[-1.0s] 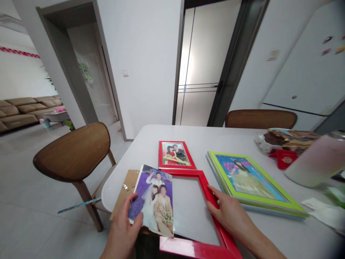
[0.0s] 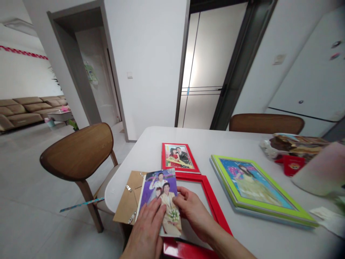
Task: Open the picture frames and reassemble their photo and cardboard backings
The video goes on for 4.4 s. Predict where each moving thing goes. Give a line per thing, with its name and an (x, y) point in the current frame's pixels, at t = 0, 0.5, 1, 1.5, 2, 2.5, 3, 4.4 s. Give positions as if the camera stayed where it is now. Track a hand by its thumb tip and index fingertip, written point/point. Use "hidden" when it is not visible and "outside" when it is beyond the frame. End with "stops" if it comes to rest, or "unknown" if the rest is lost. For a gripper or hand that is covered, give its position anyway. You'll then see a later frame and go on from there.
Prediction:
purple wedding photo with cream back: (161, 201) (187, 200) (196, 209) (192, 208) (194, 209) stops
brown cardboard backing with stand: (134, 197) (134, 197) (134, 197) (140, 194) (145, 192) (197, 205) (200, 206) (191, 199)
left hand: (156, 234)/(167, 206) (173, 205)/(171, 191) (178, 239)/(179, 211) (141, 232)/(146, 202) (135, 219)/(143, 207) (203, 244)/(205, 239) outside/(190, 228) outside/(185, 243)
right hand: (170, 196)/(165, 185) (205, 192)/(196, 182) (203, 190)/(196, 181) (196, 195)/(194, 186) (153, 210)/(152, 190) (217, 240)/(209, 219) (212, 213)/(204, 202) (179, 203)/(170, 202)

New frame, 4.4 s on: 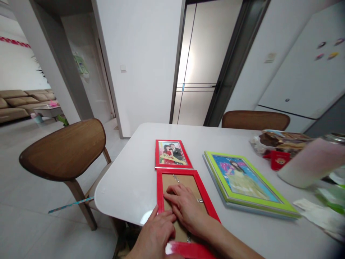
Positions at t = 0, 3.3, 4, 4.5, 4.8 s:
red picture frame: (183, 207) (246, 176) stops
red picture frame: (172, 154) (176, 177) (180, 199) stops
brown cardboard backing with stand: hidden (175, 175) (179, 196) stops
left hand: outside/(177, 242) (171, 196)/(156, 176) (175, 242)/(170, 210) (169, 249)/(170, 228) (170, 250)/(169, 227)
right hand: (171, 202)/(163, 201) (183, 196)/(180, 176) (182, 223)/(173, 219) (196, 196)/(190, 194) (194, 190)/(191, 193)

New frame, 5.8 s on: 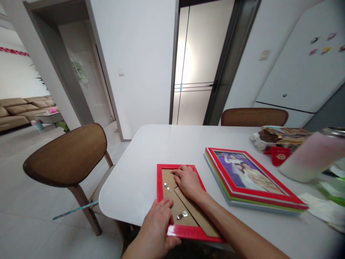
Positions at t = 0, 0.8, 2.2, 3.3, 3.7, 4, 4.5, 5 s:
red picture frame: (183, 198) (187, 201) (190, 200) (189, 201) (189, 201) (189, 201) (188, 201) (184, 206)
photo of couple in red dress and dark suit: hidden hidden (153, 195) (175, 188) (192, 197) (190, 197) (187, 197) (184, 202)
brown cardboard backing with stand: (182, 196) (172, 190) (130, 194) stops
left hand: (177, 247)/(175, 226) (158, 192)/(152, 177) (140, 203)/(137, 189) (162, 193)/(159, 179) (178, 226)/(177, 200) (181, 237)/(182, 210) (177, 238)/(180, 211) (170, 252)/(161, 201)
right hand: (175, 174)/(173, 172) (180, 190)/(177, 177) (206, 193)/(202, 180) (190, 182)/(185, 174) (202, 184)/(193, 176) (199, 182)/(192, 179) (194, 183)/(197, 179) (194, 186)/(191, 181)

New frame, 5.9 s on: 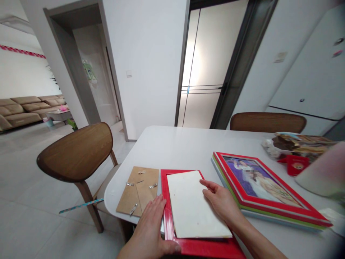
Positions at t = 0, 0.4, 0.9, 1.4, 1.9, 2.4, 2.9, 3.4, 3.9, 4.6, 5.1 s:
red picture frame: (193, 209) (192, 208) (191, 207) (191, 207) (191, 207) (189, 201) (188, 200) (187, 198) (186, 199) (186, 202) (187, 204)
brown cardboard backing with stand: (140, 191) (140, 191) (138, 196) (141, 194) (191, 203) (191, 199) (189, 198) (187, 196) (185, 199) (181, 200) (187, 202)
left hand: (176, 252)/(166, 200) (176, 250)/(166, 199) (150, 237)/(146, 196) (136, 217)/(138, 196) (190, 237)/(189, 216) (191, 254)/(187, 232) (183, 244)/(182, 226) (179, 240)/(179, 225) (179, 243)/(177, 227) (181, 249)/(178, 226) (185, 250)/(179, 228)
right hand: (203, 190)/(198, 181) (198, 192)/(193, 183) (185, 198)/(182, 188) (156, 215)/(150, 190) (215, 231)/(205, 211) (203, 201)/(196, 191) (201, 214)/(192, 201) (195, 241)/(181, 217) (178, 200)/(171, 195) (175, 178)/(173, 180) (181, 167)/(183, 171)

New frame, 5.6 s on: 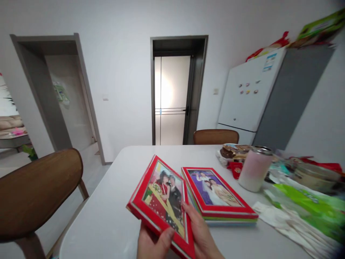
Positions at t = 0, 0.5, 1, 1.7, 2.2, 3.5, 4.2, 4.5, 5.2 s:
red picture frame: (213, 189) (213, 189) (192, 194) (154, 173) stops
red picture frame: (164, 201) (217, 185) (191, 182) (151, 173) (151, 173) (166, 249) (163, 244) (160, 243) (162, 240)
photo of couple in red dress and dark suit: (165, 199) (216, 182) (190, 180) (151, 171) (151, 171) hidden hidden hidden hidden
brown cardboard backing with stand: hidden hidden hidden hidden hidden (159, 247) (158, 240) (155, 240) (158, 237)
lime green framed photo: (218, 219) (218, 219) (194, 207) (156, 192) stops
pale blue picture frame: (219, 224) (219, 224) (194, 211) (155, 196) stops
left hand: (171, 228)/(162, 210) (211, 202)/(203, 194) (181, 201)/(174, 187) (144, 172)/(135, 162) (143, 167)/(150, 171) unknown
right hand: (180, 202)/(172, 196) (225, 179)/(222, 180) (206, 187)/(200, 190) (161, 167)/(168, 150) (160, 169)/(155, 174) (188, 225)/(185, 206) (178, 227)/(172, 223) (158, 230)/(153, 227) (154, 207)/(152, 205)

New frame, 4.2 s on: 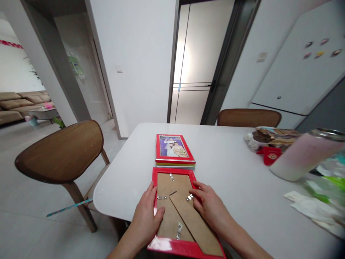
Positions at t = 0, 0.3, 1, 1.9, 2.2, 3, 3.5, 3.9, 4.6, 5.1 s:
red picture frame: (180, 208) (179, 207) (181, 205) (179, 201) (182, 206) (191, 207) (194, 203) stops
photo of couple in red dress and dark suit: hidden hidden hidden hidden hidden (187, 197) (160, 193) (163, 199) (158, 171) (203, 203)
brown cardboard backing with stand: (180, 205) (177, 205) (179, 202) (178, 199) (168, 193) (128, 196) stops
left hand: (159, 207)/(157, 186) (158, 205)/(157, 186) (158, 203)/(158, 185) (160, 198)/(158, 181) (155, 188)/(157, 183) (207, 232)/(191, 188) (145, 208)/(140, 189) (140, 216)/(141, 197) (150, 199)/(152, 183) (177, 223)/(172, 198)
right hand: (196, 197)/(189, 193) (176, 197)/(171, 193) (172, 177)/(169, 176) (184, 207)/(180, 191) (179, 198)/(175, 183) (205, 183)/(203, 168) (211, 188)/(208, 179) (211, 190)/(210, 182) (175, 182)/(168, 185) (211, 184)/(202, 175)

